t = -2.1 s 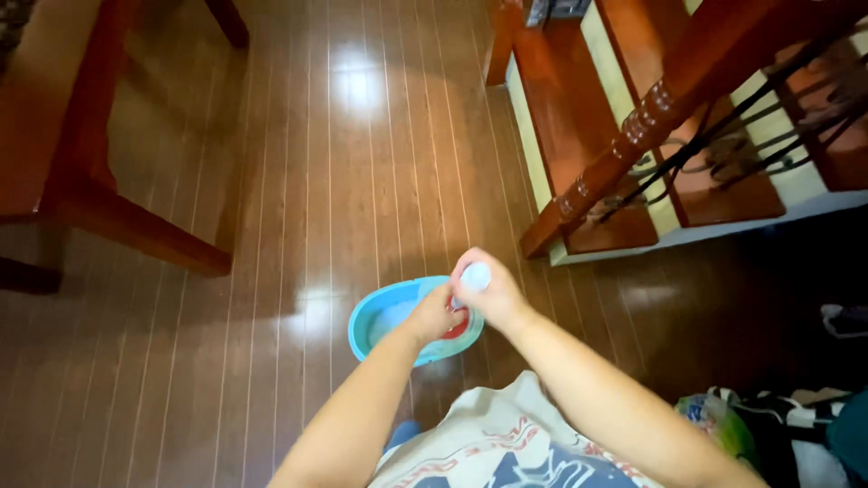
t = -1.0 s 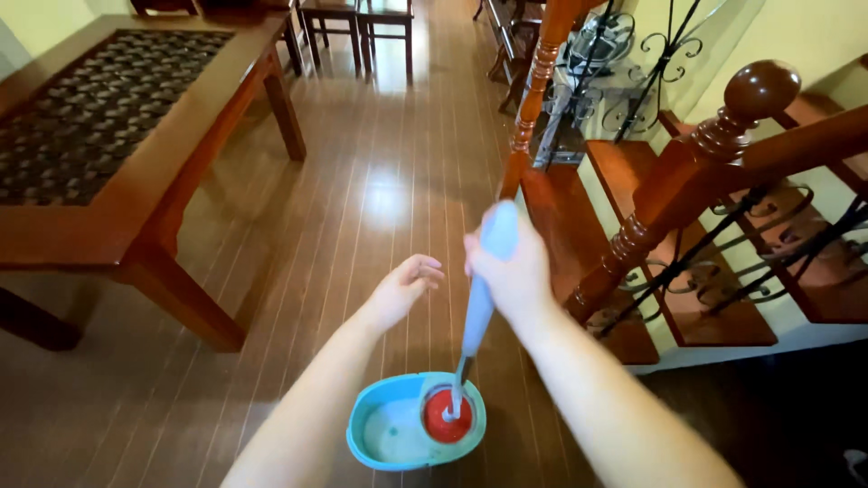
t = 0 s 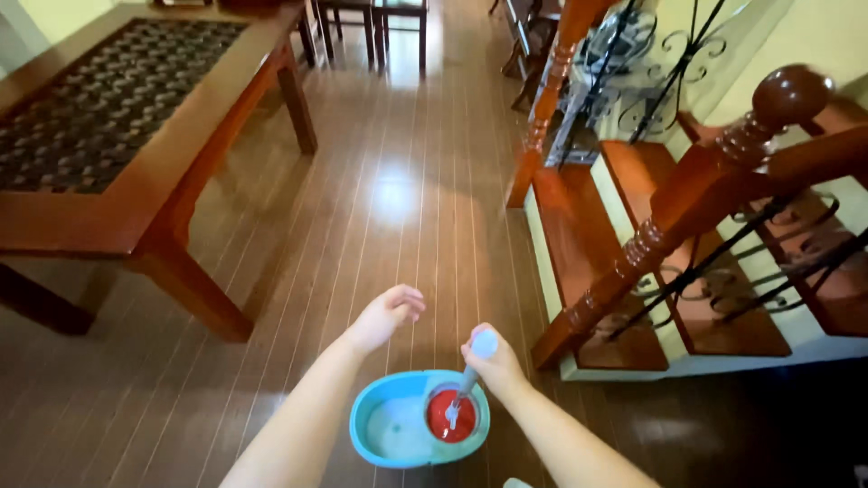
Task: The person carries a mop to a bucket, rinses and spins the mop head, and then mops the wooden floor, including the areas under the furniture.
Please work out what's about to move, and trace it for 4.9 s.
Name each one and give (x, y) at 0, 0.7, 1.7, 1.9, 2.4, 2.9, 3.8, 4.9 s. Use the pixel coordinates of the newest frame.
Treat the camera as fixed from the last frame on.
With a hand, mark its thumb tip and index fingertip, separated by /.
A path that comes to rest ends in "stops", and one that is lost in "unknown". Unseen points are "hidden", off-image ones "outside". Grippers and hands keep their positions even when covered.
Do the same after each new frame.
spin mop with red head and light blue handle: (465, 386) (462, 392) (468, 392) (469, 391) (470, 389) (458, 348) (424, 312) (281, 149)
left hand: (408, 312)/(421, 300) (395, 310)/(408, 301) (412, 355)/(424, 345) (418, 372)/(430, 362) (429, 378)/(440, 371) (470, 354)/(463, 348) (420, 389)/(412, 373) (295, 191)/(298, 185)
right hand: (466, 341)/(474, 332) (469, 356)/(477, 345) (465, 366)/(475, 357) (466, 367)/(474, 357) (469, 366)/(477, 351) (451, 269)/(461, 222) (409, 219)/(416, 203) (276, 49)/(280, 52)

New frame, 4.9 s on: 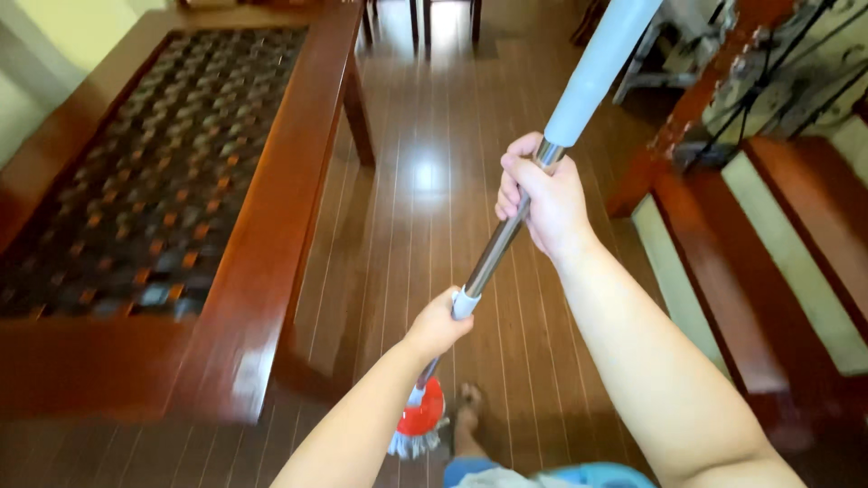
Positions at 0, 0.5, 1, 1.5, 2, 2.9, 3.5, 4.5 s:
spin mop with red head and light blue handle: (476, 285) (518, 50) outside outside outside outside outside outside
left hand: (469, 316)/(465, 301) (473, 139)/(467, 134) (505, 23)/(506, 23) outside outside outside outside outside
right hand: (507, 162)/(512, 164) outside outside outside outside outside outside outside

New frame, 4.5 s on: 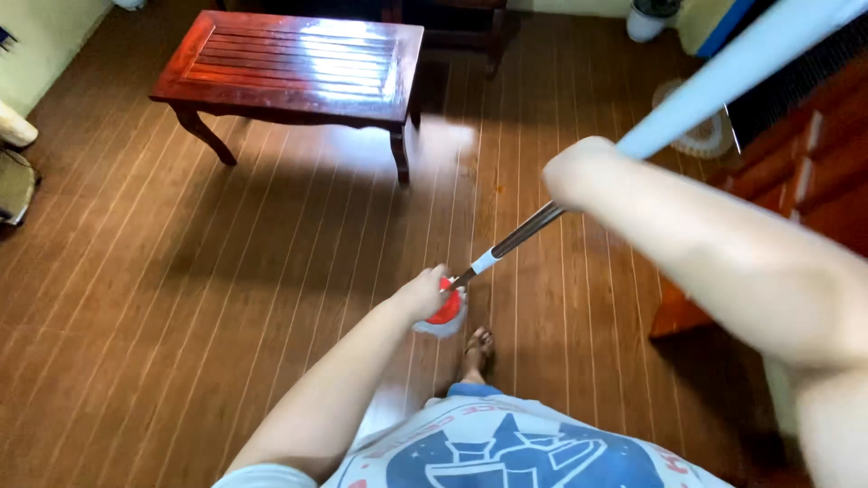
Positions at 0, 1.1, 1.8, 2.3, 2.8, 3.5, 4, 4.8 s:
spin mop with red head and light blue handle: (503, 248) (505, 89) (433, 122) (453, 109) (454, 78) (446, 4) (471, 10) (471, 11)
left hand: (448, 291)/(445, 276) (438, 193)/(439, 186) (463, 84)/(461, 76) (443, 114)/(452, 138) (424, 140)/(429, 140) (435, 137)/(429, 138) (438, 137)/(431, 138) (446, 127)/(436, 128)
right hand: (577, 210)/(575, 201) (585, 49)/(581, 50) (457, 132)/(479, 110) (447, 84)/(445, 71) (444, 32)/(442, 22) outside outside outside

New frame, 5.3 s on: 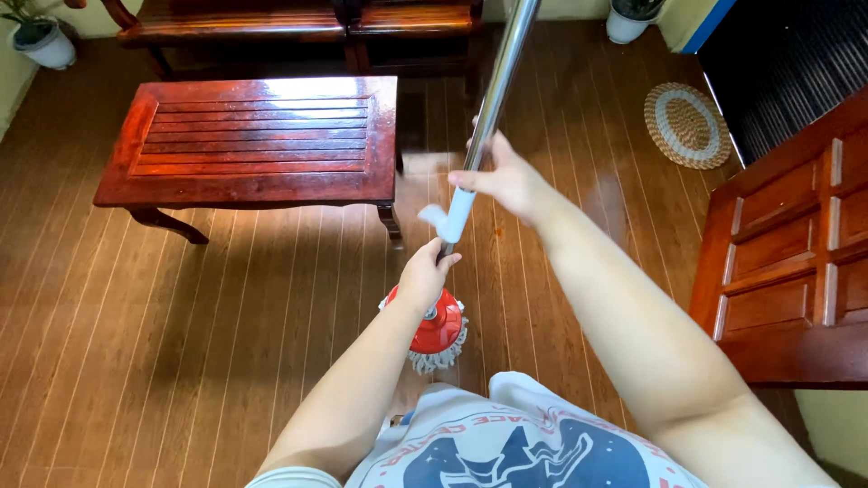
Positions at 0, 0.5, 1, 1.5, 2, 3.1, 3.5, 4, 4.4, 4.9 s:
spin mop with red head and light blue handle: (464, 197) (456, 208) (458, 198) (444, 244) (454, 286) (487, 295) (490, 214) (481, 230) (443, 185) (416, 187)
left hand: (457, 255)/(445, 255) (450, 249)/(456, 242) (465, 248)/(459, 243) (427, 297)/(421, 296) (415, 310)/(404, 294) (428, 344)/(427, 343) (434, 315)/(434, 315) (429, 280)/(431, 277) (413, 269)/(416, 267) (385, 292)/(389, 290)
right hand: (453, 179)/(476, 122) (447, 277)/(445, 216) (458, 214)/(454, 196) (498, 145)/(492, 127) (508, 267)/(498, 264) (518, 378)/(527, 373) (500, 284)/(512, 272) (494, 327)/(500, 324) (447, 251)/(455, 261) (423, 255)/(425, 265)

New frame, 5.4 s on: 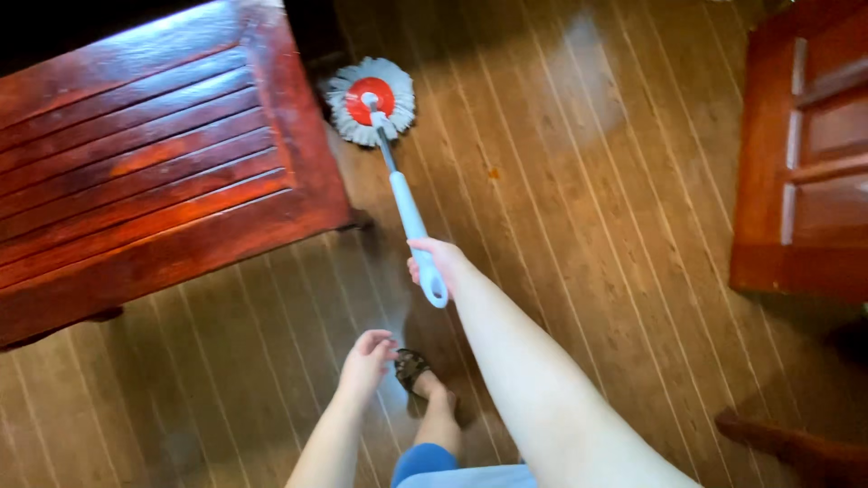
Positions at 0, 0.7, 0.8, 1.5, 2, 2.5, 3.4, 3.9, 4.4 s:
spin mop with red head and light blue handle: (389, 157) (734, 317) (755, 294) (734, 394) outside (636, 474) (457, 374) (379, 240) (406, 378)
left hand: (388, 345)/(391, 340) (616, 319)/(618, 313) (618, 329)/(619, 325) (567, 426)/(569, 420) outside/(554, 486) outside outside (356, 415)/(360, 408) (338, 460)/(344, 450)
right hand: (413, 244)/(412, 253) (750, 444)/(739, 454) (752, 397)/(735, 407) (711, 487)/outside outside outside (493, 471)/(510, 464) (410, 313)/(430, 315) (438, 486)/(459, 484)

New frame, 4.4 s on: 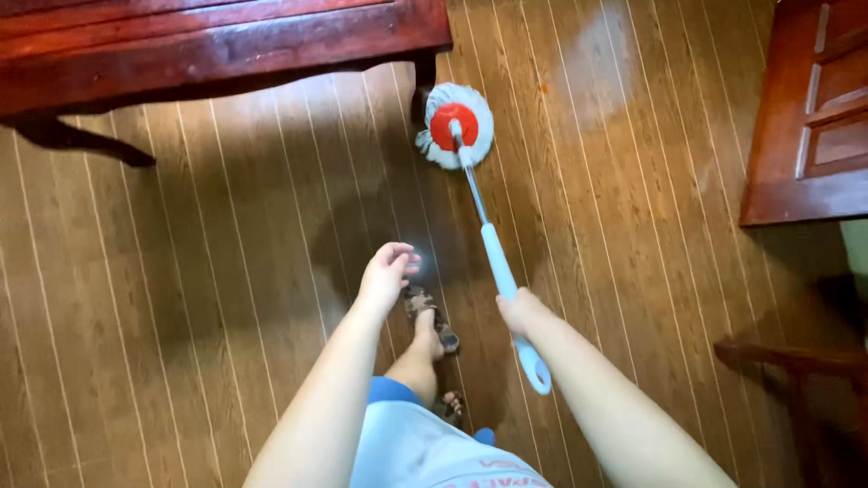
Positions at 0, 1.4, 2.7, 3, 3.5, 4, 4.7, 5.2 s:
spin mop with red head and light blue handle: (477, 198) (314, 241) (327, 108) (307, 214) (275, 106) (239, 171) (206, 234) (139, 124)
left hand: (406, 259)/(412, 253) (253, 218)/(266, 215) (239, 246)/(249, 241) (224, 221)/(233, 215) (218, 230)/(226, 223) (194, 231)/(201, 224) (153, 238)/(160, 229) (148, 268)/(158, 258)
right hand: (497, 298)/(514, 305) (310, 377)/(322, 384) (336, 183)/(349, 195) (312, 330)/(329, 325) (294, 169)/(302, 176) (265, 281)/(272, 283) (240, 318)/(243, 302) (185, 199)/(200, 207)

